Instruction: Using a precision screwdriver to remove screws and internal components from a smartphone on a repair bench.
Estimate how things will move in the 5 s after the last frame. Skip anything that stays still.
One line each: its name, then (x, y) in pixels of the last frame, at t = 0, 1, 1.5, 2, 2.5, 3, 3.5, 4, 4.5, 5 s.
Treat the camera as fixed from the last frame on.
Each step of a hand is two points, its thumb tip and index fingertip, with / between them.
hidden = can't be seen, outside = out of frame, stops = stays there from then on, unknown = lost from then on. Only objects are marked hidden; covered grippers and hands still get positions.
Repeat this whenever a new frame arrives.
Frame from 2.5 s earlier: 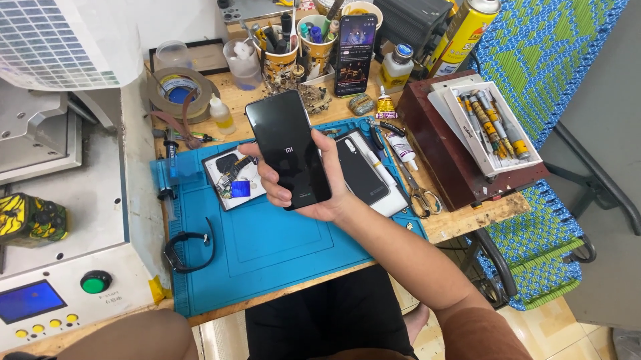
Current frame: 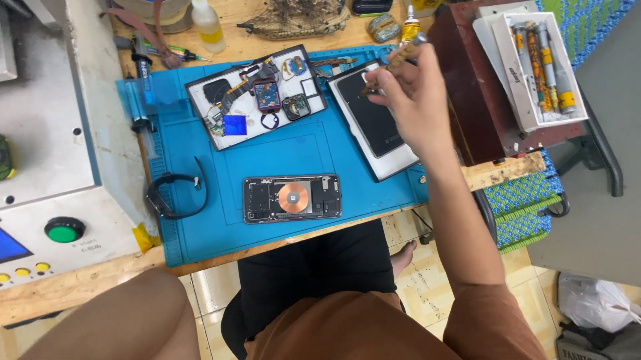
yellow precision screwdriver with silver cap: (395, 63) (354, 206) (358, 216) (345, 211) (230, 134) (223, 144) (211, 154) (213, 156) (228, 167) (398, 51)
left hand: outside (319, 255)/(311, 245) (317, 251)/(310, 244) (302, 245)/(293, 237) (250, 198)/(233, 186) (243, 191)/(232, 184) (243, 205)/(230, 190) (241, 202)/(228, 189) (244, 203)/(240, 190) (257, 218)/(253, 198)
right hand: (380, 72)/(392, 65) (339, 217)/(379, 168) (341, 225)/(391, 192) (328, 216)/(369, 186) (227, 152)/(227, 111) (226, 160)/(218, 127) (227, 170)/(189, 139) (225, 166)/(202, 144) (231, 168)/(217, 150) (377, 73)/(426, 18)

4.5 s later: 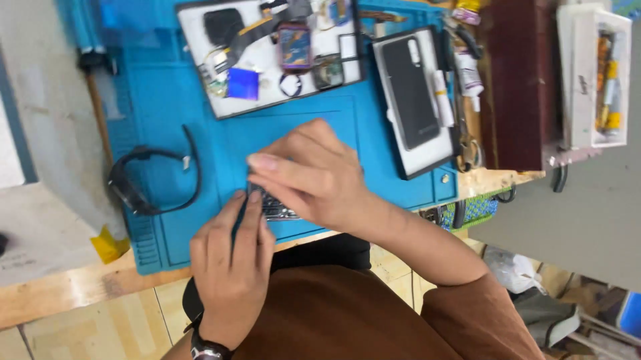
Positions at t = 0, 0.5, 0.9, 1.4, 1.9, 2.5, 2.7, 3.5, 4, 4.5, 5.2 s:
yellow precision screwdriver with silver cap: (256, 178) (507, 49) (471, 49) (477, 57) (489, 57) (372, 223) (373, 227) (383, 260) (273, 229) (258, 219) (251, 232)
left hand: (262, 214)/(257, 197) (275, 231)/(276, 211) (278, 239)/(275, 216) (348, 241)/(358, 240) (345, 240)/(352, 235) (333, 283)/(320, 272) (330, 285)/(321, 279) (317, 284)/(311, 282) (259, 232)/(247, 228) (268, 229)/(250, 223) outside
right hand: (252, 171)/(252, 159) (460, 69)/(572, 16) (435, 69)/(517, 12) (444, 68)/(525, 17) (455, 64)/(543, 28) (354, 244)/(405, 177) (354, 247)/(406, 181) (350, 258)/(437, 248) (260, 222)/(287, 234) (249, 219)/(263, 225) (255, 227)/(260, 232)

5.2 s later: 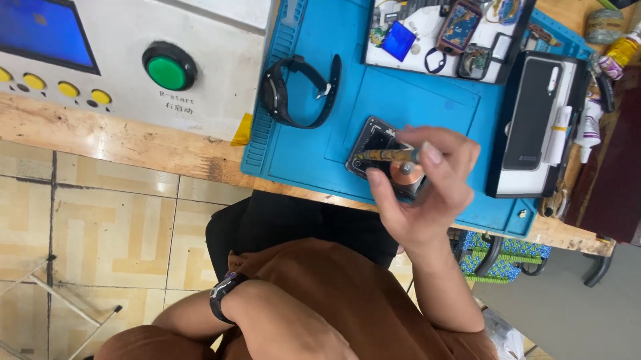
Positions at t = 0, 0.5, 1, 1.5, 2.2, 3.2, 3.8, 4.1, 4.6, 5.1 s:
yellow precision screwdriver with silver cap: (389, 156) (501, 137) (615, 119) outside outside (560, 246) (553, 254) (521, 238) (479, 165) (437, 153)
left hand: outside outside (364, 185)/(350, 178) (358, 167)/(345, 171) (376, 174)/(366, 170) (484, 251)/(493, 246) (452, 237)/(466, 231) (431, 227)/(438, 216) (363, 181)/(364, 176) (358, 175)/(359, 165)
right hand: (377, 159)/(424, 150) (383, 158)/(419, 147) (375, 148)/(415, 136) (639, 98)/outside outside (520, 241)/outside (482, 228)/outside (457, 218)/(626, 256) (430, 160)/(543, 168) (400, 155)/(483, 150)

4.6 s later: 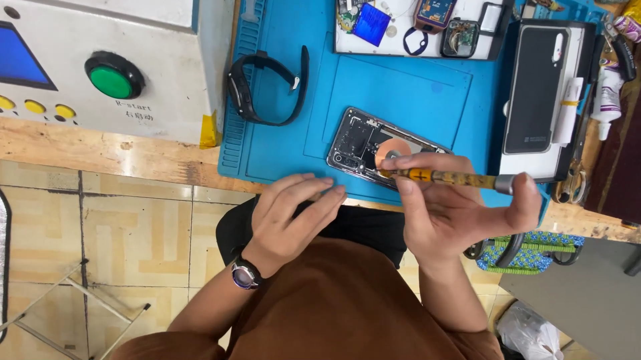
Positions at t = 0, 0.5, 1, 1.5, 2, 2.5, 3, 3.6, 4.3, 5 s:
yellow precision screwdriver with silver cap: (447, 178) (399, 167) (363, 164) (345, 175) (344, 173) hidden hidden hidden outside outside
left hand: (344, 192)/(342, 188) (340, 185)/(338, 176) (341, 186)/(336, 175) (339, 188)/(335, 177) (338, 187)/(335, 176) (345, 193)/(335, 189) (344, 181)/(336, 182) (340, 183)/(336, 186) (346, 193)/(348, 184) (354, 207)/(351, 194)
right hand: (404, 170)/(504, 186) (369, 167)/(437, 167) (343, 171)/(388, 167) (338, 184)/(363, 180) (334, 178)/(368, 177) (356, 183)/(365, 184) (365, 168)/(367, 185) (353, 162)/(359, 174) outside outside

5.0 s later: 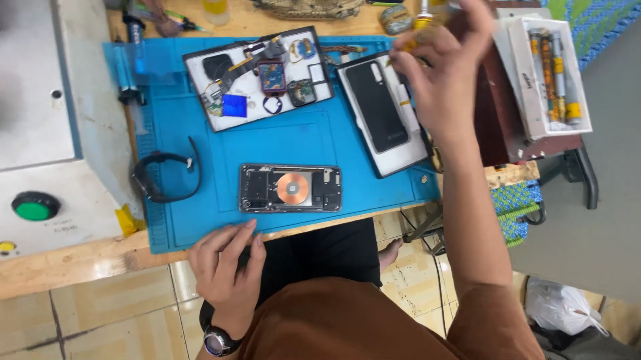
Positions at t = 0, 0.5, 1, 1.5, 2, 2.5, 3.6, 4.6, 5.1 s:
yellow precision screwdriver with silver cap: (426, 32) (373, 208) (381, 219) (381, 218) (364, 188) (244, 177) (227, 190) (360, 74) (414, 26)
left hand: (259, 234)/(250, 224) (316, 249)/(293, 234) (305, 250)/(298, 244) (302, 246)/(295, 240) (269, 233)/(248, 225) (251, 218)/(241, 213) (238, 221)/(232, 217) (243, 223)/(242, 216) (244, 223)/(243, 219)
right hand: (398, 54)/(450, 7) (350, 219)/(428, 183) (355, 230)/(440, 197) (349, 226)/(442, 197) (332, 197)/(416, 165) (242, 188)/(241, 165) (239, 197)/(234, 180) (245, 192)/(235, 180) (392, 52)/outside

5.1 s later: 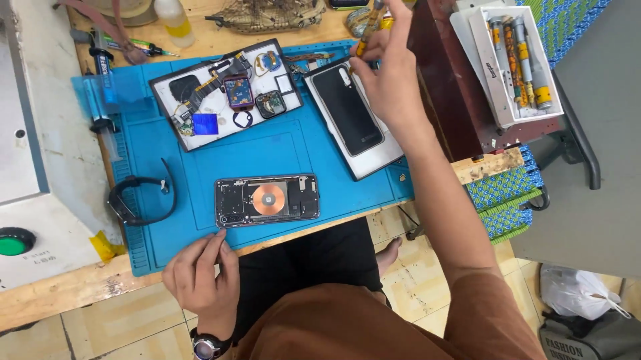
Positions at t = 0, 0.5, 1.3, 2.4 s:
yellow precision screwdriver with silver cap: (369, 30) (374, 93) (329, 218) (267, 202)
left hand: (222, 239)/(220, 235) (238, 250)/(229, 246) (277, 267)/(264, 259) (236, 240)/(217, 233)
right hand: (353, 57)/outside (344, 115)/(402, 55) (306, 237)/(376, 175) (257, 204)/(276, 185)

